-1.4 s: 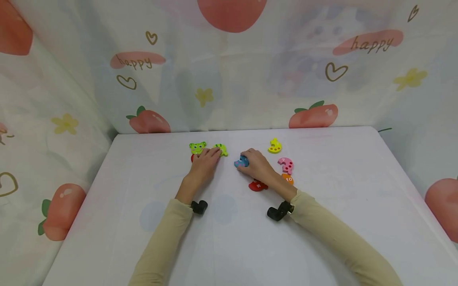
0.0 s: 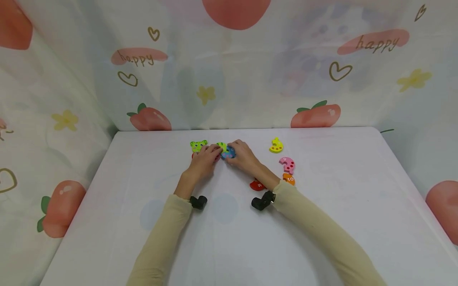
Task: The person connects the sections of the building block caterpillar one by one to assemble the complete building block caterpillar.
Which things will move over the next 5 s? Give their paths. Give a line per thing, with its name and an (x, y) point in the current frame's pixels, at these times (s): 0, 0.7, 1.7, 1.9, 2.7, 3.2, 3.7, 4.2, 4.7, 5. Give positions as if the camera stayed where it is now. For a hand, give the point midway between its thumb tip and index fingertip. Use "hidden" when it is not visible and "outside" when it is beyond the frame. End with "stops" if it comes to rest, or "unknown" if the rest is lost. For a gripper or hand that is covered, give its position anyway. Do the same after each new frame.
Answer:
yellow caterpillar segment: (276, 146) (276, 146) (276, 146) (276, 146) (276, 146) (276, 146) (277, 146) (277, 145) (258, 153) (242, 158)
right hand: (235, 152) (235, 153) (279, 173) (293, 174) (307, 168) (291, 153) (280, 145) (281, 145) (262, 153) (246, 159)

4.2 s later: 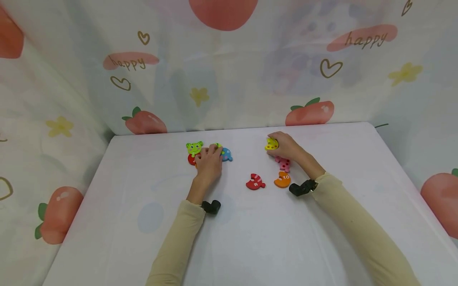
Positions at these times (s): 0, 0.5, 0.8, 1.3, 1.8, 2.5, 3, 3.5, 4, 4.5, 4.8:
yellow caterpillar segment: (272, 144) (253, 152) (237, 158) (233, 158) stops
left hand: (231, 152) (231, 152) (230, 152) (230, 152) (230, 152) (231, 152) (237, 156) stops
right hand: (276, 144) (257, 152) (241, 158) (237, 158) (237, 158) (238, 160) (255, 174) (260, 182) (259, 180) stops

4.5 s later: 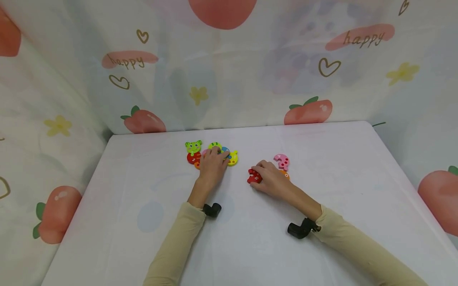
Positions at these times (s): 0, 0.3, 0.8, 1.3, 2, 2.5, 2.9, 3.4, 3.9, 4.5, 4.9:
red caterpillar segment: (255, 176) (255, 176) (254, 174) (250, 159) (239, 150) stops
right hand: (259, 177) (257, 177) (256, 174) (254, 160) (245, 151) (244, 153) (243, 153) (244, 154) (244, 160) (279, 157) (288, 157)

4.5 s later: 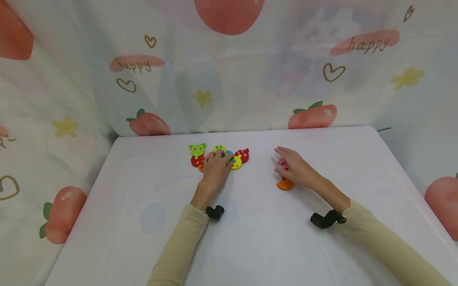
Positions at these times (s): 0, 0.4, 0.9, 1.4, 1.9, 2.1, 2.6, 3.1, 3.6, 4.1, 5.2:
pink caterpillar segment: (284, 164) (284, 164) (287, 164) (286, 164) (271, 153) (260, 148) (249, 148) stops
right hand: (283, 161) (292, 161) (292, 164) (291, 167) (276, 154) (265, 150) (255, 150) (255, 151) (260, 155) (287, 183) (287, 185)

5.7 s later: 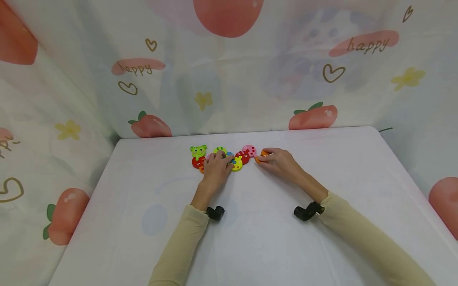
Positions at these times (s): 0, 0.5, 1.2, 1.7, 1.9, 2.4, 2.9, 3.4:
left hand: (242, 161) (242, 161) (223, 159) stops

